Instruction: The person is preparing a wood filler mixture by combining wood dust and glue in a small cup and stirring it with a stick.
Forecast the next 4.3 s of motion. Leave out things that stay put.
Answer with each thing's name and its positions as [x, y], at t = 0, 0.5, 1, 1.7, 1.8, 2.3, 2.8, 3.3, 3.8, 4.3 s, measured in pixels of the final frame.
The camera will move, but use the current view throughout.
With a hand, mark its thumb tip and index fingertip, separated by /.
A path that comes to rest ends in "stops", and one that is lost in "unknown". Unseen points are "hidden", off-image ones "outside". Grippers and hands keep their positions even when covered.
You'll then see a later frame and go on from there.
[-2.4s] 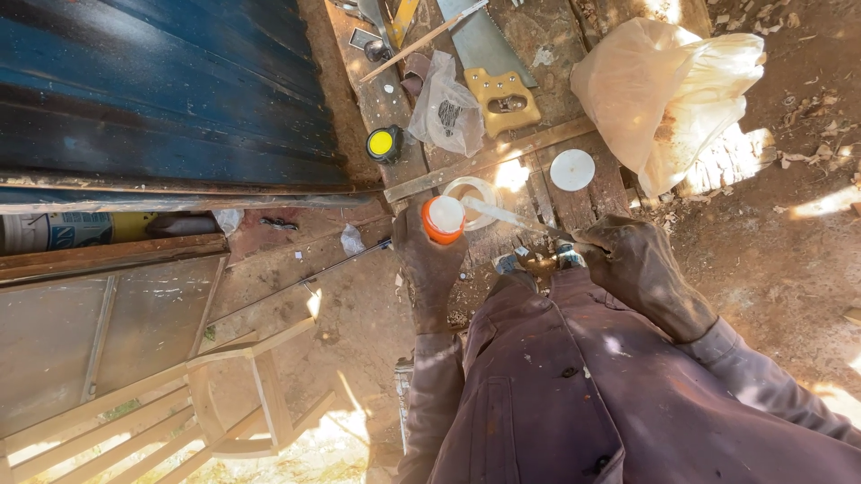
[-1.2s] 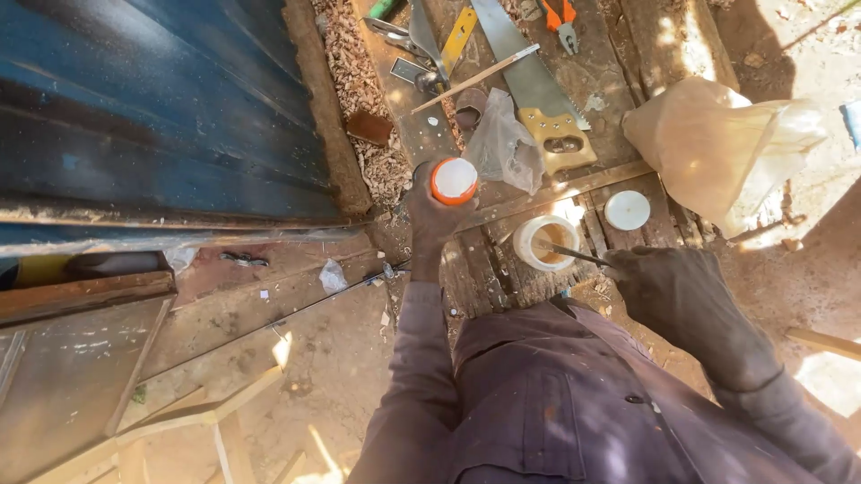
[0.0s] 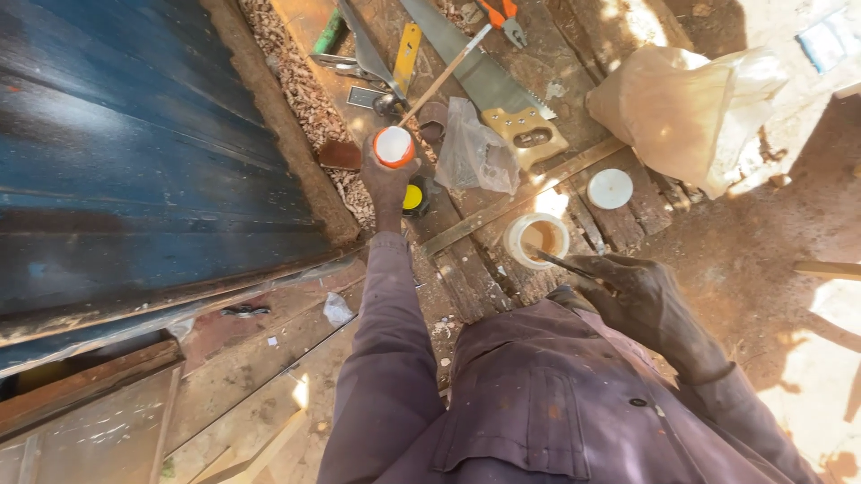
thin flat stirring stick: [570, 268] [559, 249] [563, 232] [550, 242] [555, 239] [556, 234] [556, 233] [556, 234] [555, 235] [552, 242]
left hand: [419, 160]/[380, 131] [441, 201]/[427, 198] [577, 267]/[521, 186] [562, 241]/[532, 200] [565, 243]/[535, 201] [566, 242]/[538, 204] [566, 246]/[534, 203] [566, 252]/[533, 203] [570, 245]/[538, 201] [562, 235]/[519, 198]
right hand: [575, 283]/[567, 255] [564, 270]/[556, 258] [567, 245]/[563, 243] [559, 256]/[572, 265] [567, 253]/[580, 263] [567, 234]/[587, 252] [572, 237]/[572, 241] [562, 234]/[582, 246] [580, 222]/[587, 234] [569, 257]/[574, 255]

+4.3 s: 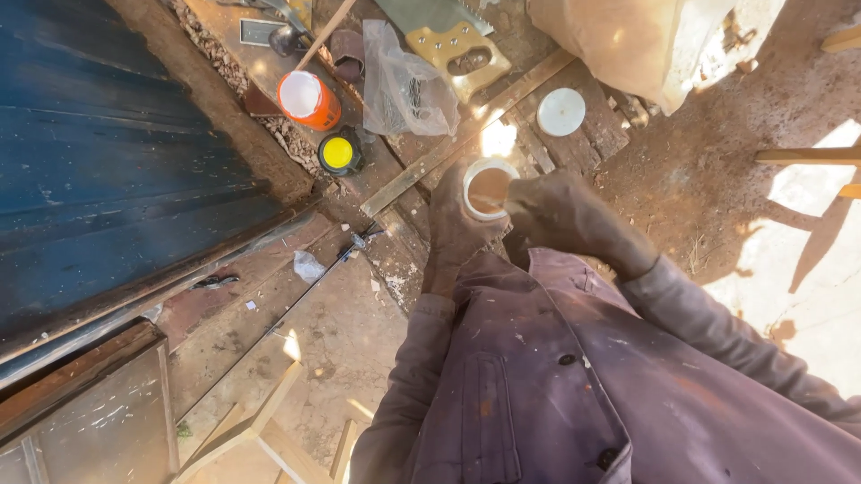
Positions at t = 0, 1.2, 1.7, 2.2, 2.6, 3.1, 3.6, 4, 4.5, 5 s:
thin flat stirring stick: [494, 203] [506, 178] [495, 205] [501, 188] [508, 187] [495, 206] [496, 193] [506, 196] [502, 202] [503, 203]
left hand: [504, 192]/[454, 155] [511, 202]/[469, 160] [511, 196]/[472, 158] [510, 208]/[472, 160] [512, 203]/[473, 158] [509, 203]/[472, 158] [508, 205]/[472, 161] [509, 208]/[473, 161] [516, 198]/[476, 159] [507, 195]/[472, 160]
right hand: [512, 218]/[518, 215] [534, 177]/[533, 188] [514, 213]/[517, 216] [513, 191]/[526, 201] [530, 179]/[534, 187] [510, 215]/[516, 228] [510, 209]/[521, 217] [523, 183]/[527, 196] [521, 199]/[517, 204] [510, 210]/[514, 217]

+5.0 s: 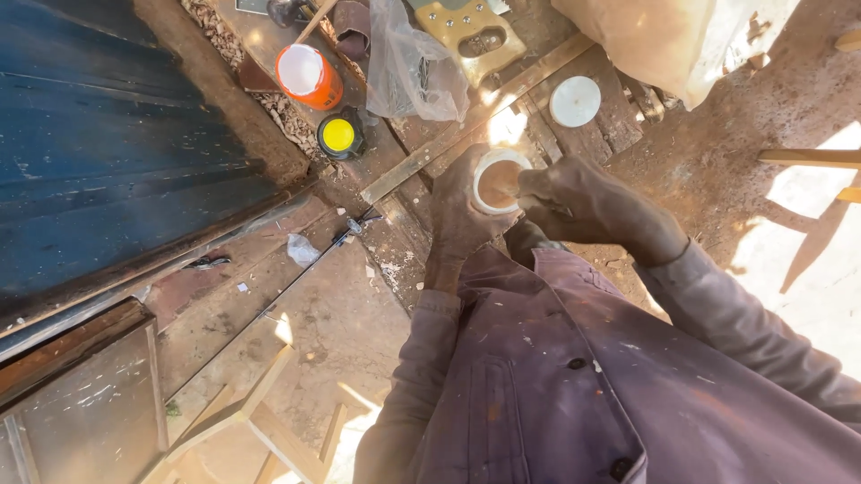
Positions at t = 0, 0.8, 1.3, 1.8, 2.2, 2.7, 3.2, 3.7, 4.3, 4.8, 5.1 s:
white plastic mixing jar: [500, 181] [514, 181] [506, 196] [525, 200] [527, 202] [537, 202] [530, 202] [542, 209] [551, 211] stops
thin flat stirring stick: [519, 195] [534, 206] [585, 230] [607, 232] [588, 231] [610, 225] [647, 214] [629, 257] [615, 251] [654, 233] [616, 242]
left hand: [524, 186]/[489, 147] [472, 154]/[504, 159] [474, 173]/[502, 170] [494, 167]/[513, 165] [497, 174]/[515, 174] [508, 172]/[525, 176] [506, 176]/[517, 177] [521, 181]/[530, 179] [530, 184]/[530, 182] stops
right hand: [527, 203]/[530, 210] [539, 238]/[542, 235] [604, 237]/[611, 240] [618, 237]/[612, 239] [598, 241]/[583, 229] [630, 227]/[618, 227] [659, 216]/[652, 227] [658, 269]/[619, 251] [630, 273]/[629, 265] [667, 240]/[652, 240] [633, 254]/[624, 255]

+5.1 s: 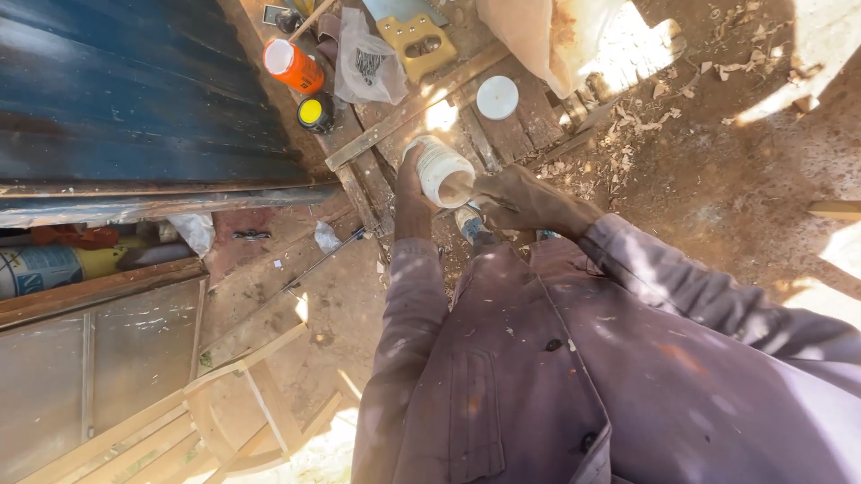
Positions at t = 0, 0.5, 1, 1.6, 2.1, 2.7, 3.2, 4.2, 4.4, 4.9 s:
thin flat stirring stick: [475, 192] [464, 170] [463, 182] [456, 182] [478, 180] [485, 200] [514, 213] [547, 199] [568, 201] [540, 206]
right hand: [488, 204]/[485, 207] [478, 179]/[469, 180] [476, 182]/[476, 191] [463, 188]/[458, 197] [485, 178]/[489, 189] [497, 206]/[486, 211] [537, 225]/[523, 228] [592, 193]/[587, 199] [611, 193]/[601, 202] [556, 199]/[552, 225]

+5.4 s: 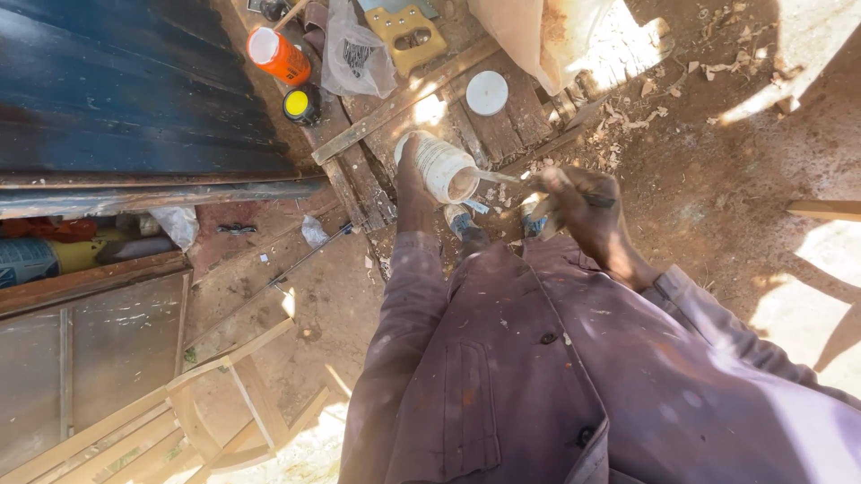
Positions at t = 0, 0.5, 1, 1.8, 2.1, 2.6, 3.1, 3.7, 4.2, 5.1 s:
white plastic mixing jar: [445, 169] [449, 173] [447, 170] [444, 169] [439, 167] [427, 164] [429, 171] stops
thin flat stirring stick: [522, 183] [508, 189] [502, 195] [496, 185] [505, 181] [462, 179] [452, 197] [457, 182] [475, 186] [469, 173]
left hand: [423, 126]/[429, 146] [429, 131]/[433, 149] [422, 133]/[430, 144] [416, 133]/[431, 137] [407, 130]/[425, 136] [391, 134]/[420, 139] [398, 137]/[426, 149] [401, 139]/[425, 149] [409, 141]/[427, 149] [411, 135]/[425, 147]
right hand: [550, 173]/[539, 186] [546, 162]/[539, 188] [558, 181]/[549, 198] [512, 174]/[508, 192] [537, 161]/[531, 185] [480, 187]/[480, 200] [470, 223]/[460, 210] [481, 193]/[471, 193] [496, 188]/[490, 196] [486, 171]/[478, 179]

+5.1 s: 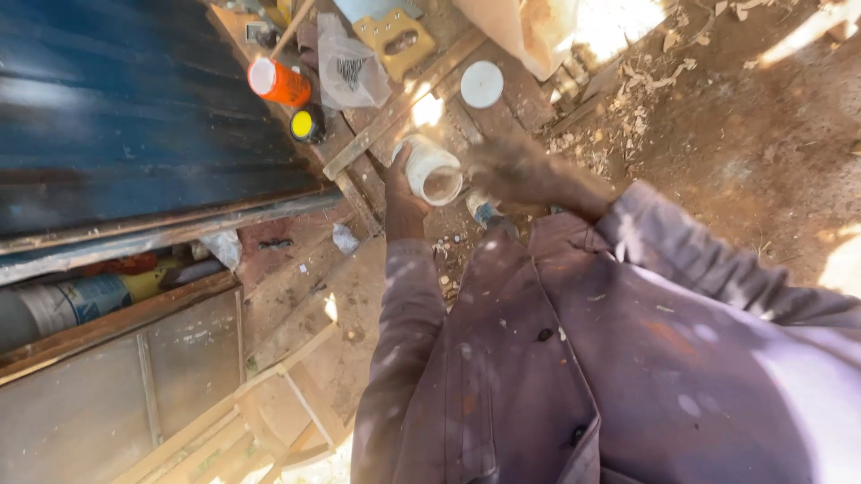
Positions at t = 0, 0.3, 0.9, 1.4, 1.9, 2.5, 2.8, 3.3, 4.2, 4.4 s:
thin flat stirring stick: [461, 172] [457, 184] [473, 172] [455, 179] [461, 178] [445, 181] [460, 157] [455, 160] [462, 170] [456, 173]
right hand: [478, 167]/[472, 177] [466, 187]/[467, 194] [488, 155]/[477, 166] [474, 180]/[473, 192] [486, 171]/[475, 175] [462, 181]/[460, 188] [472, 158]/[463, 166] [473, 159]/[471, 176] [490, 181]/[496, 189] [490, 187]/[490, 193]

